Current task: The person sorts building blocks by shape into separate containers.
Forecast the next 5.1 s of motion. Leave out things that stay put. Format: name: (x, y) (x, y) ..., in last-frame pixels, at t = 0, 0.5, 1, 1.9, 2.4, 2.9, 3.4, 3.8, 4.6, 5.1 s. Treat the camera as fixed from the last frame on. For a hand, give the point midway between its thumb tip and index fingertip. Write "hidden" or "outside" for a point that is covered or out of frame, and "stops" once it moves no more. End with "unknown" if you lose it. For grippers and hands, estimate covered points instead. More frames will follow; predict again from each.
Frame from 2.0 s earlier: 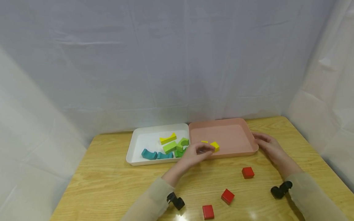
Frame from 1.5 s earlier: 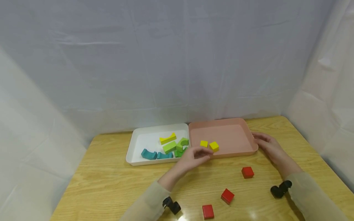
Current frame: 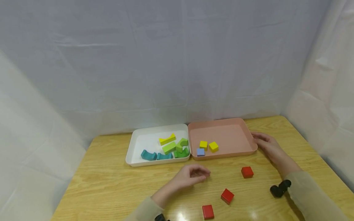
left hand: (202, 172) (203, 179) (203, 186) (204, 197) (206, 203) (205, 206) (205, 207) (205, 206) stops

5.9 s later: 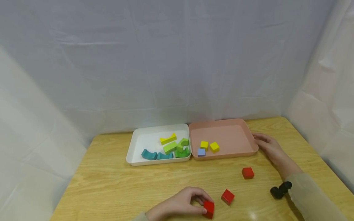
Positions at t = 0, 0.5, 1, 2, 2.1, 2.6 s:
red cube block: (209, 209) (208, 207) (208, 198) (204, 163) (204, 161) hidden
left hand: (204, 202) (204, 199) (204, 190) (199, 158) (199, 156) unknown

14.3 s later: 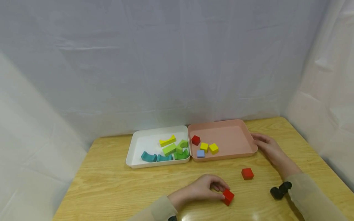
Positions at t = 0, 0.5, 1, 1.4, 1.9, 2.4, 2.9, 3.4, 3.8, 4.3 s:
red cube block: (228, 197) (228, 196) (227, 195) (227, 194) (228, 193) (227, 187) (225, 178) (224, 166) (223, 158) hidden
left hand: (221, 190) (221, 188) (220, 187) (220, 187) (220, 185) (219, 180) (218, 171) (217, 160) (216, 153) unknown

